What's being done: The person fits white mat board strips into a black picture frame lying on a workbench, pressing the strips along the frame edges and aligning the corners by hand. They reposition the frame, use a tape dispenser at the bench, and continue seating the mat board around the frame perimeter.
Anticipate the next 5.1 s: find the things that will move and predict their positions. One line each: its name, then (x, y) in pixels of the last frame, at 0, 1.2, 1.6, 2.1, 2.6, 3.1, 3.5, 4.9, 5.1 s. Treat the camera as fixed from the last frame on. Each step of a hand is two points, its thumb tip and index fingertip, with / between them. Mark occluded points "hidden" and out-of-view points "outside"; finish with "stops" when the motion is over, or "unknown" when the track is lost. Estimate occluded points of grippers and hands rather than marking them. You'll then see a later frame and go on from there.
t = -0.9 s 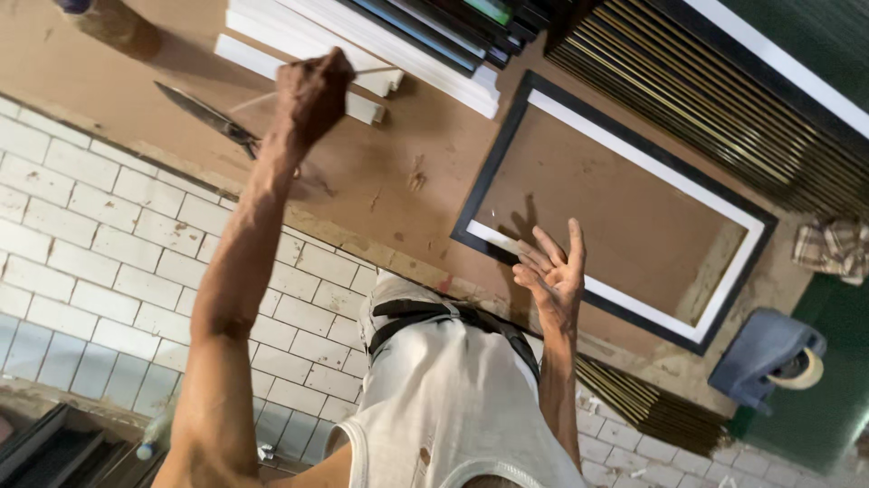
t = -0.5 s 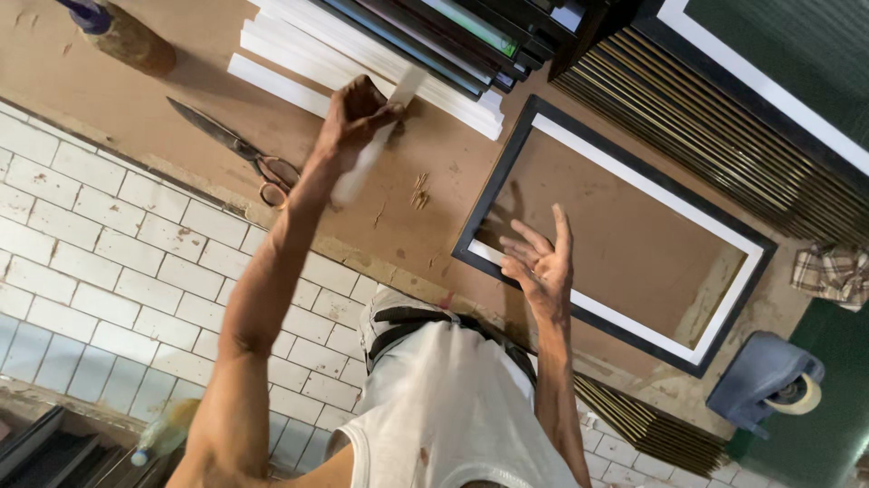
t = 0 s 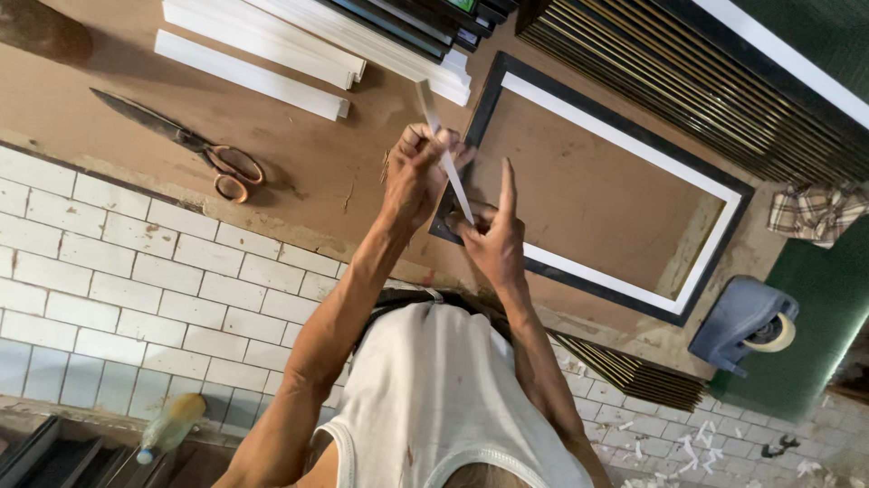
short white mat board strip: (447, 157) (479, 168) (476, 166) (480, 164) stops
left hand: (442, 140)/(435, 142) (491, 123)/(502, 102) (488, 126)/(503, 112) (491, 129)/(507, 113) stops
right hand: (453, 218)/(510, 162) (530, 217)/(560, 185) (541, 192)/(542, 177) (529, 155)/(546, 123) (533, 136)/(540, 115) (534, 135)/(532, 128) (534, 105)/(532, 99) (524, 99)/(525, 96) (524, 98)/(525, 94)

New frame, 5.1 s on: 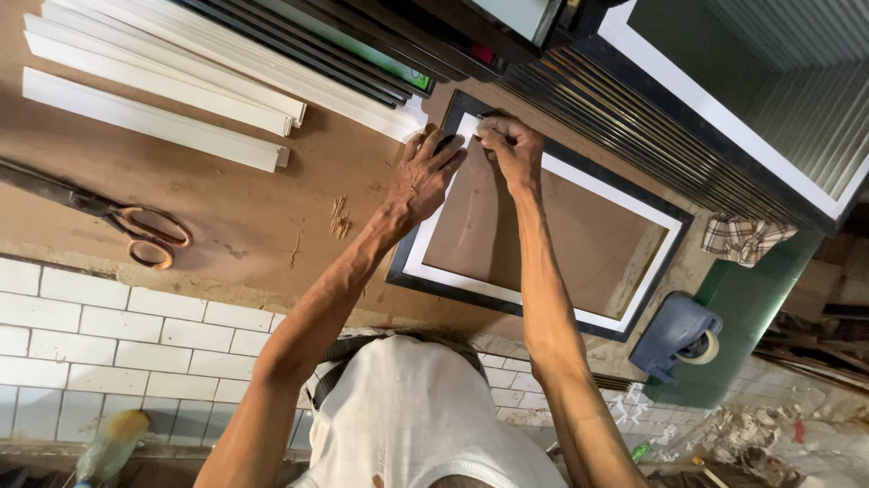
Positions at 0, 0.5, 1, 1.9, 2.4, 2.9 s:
right hand: (480, 128)/(481, 123) (478, 124)/(479, 117) (478, 121)/(481, 118) (484, 131)/(511, 117) (496, 162)/(483, 132) (478, 153)/(482, 123)

